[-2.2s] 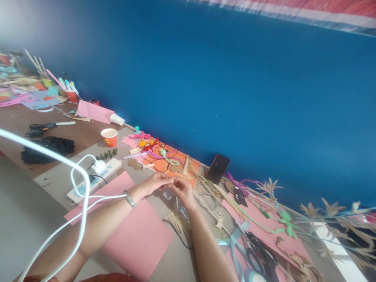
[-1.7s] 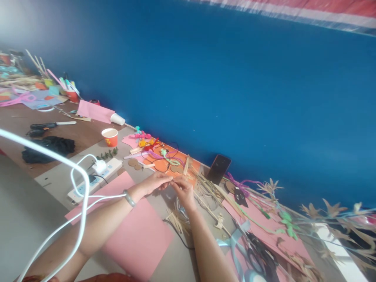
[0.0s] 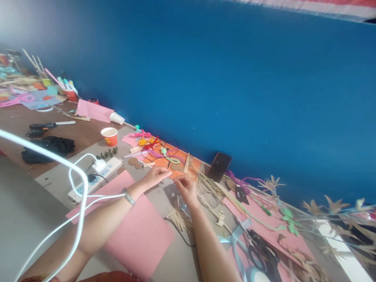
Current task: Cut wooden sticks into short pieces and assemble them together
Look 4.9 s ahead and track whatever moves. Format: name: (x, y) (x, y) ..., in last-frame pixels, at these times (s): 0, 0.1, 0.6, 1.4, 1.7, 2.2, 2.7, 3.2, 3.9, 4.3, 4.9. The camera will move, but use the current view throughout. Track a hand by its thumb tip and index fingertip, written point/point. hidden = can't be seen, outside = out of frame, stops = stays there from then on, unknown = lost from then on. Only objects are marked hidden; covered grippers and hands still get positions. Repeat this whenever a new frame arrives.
small thin wooden stick piece: (172, 177) (173, 178) (170, 177) (169, 177) (175, 181) (182, 187) (178, 183) (177, 182) (176, 183) (174, 180) (171, 178)
left hand: (171, 173)/(166, 180) (172, 176)/(168, 181) (170, 177)/(167, 181) (165, 170)/(162, 174) (161, 167)/(156, 172) (160, 173)/(161, 173) (169, 181)/(171, 180) (170, 180)/(171, 181) (171, 182)/(171, 184) (172, 178)/(170, 181) (172, 174)/(172, 173)
right hand: (175, 179)/(175, 182) (174, 180)/(174, 182) (174, 179)/(175, 183) (175, 178)/(175, 181) (179, 183)/(178, 187) (189, 196)/(185, 195) (190, 192)/(186, 192) (188, 190)/(185, 192) (183, 189)/(180, 189) (177, 183)/(176, 184) (177, 181)/(175, 183)

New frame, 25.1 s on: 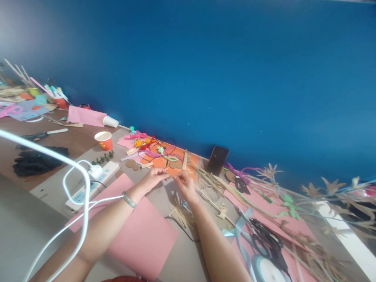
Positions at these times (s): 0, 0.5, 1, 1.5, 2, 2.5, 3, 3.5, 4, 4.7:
black-handled scissors: (255, 237) (255, 237) (255, 237) (255, 237) (255, 237) (255, 237) (254, 227) (263, 233) (202, 205) (181, 192)
right hand: (174, 176)/(176, 180) (174, 176)/(176, 180) (171, 178)/(172, 180) (173, 177)/(174, 179) (189, 167)/(188, 168) (265, 229)/(268, 232) (263, 238)/(268, 234) (274, 240)/(275, 240) (206, 214)/(208, 205) (183, 200)/(188, 199)

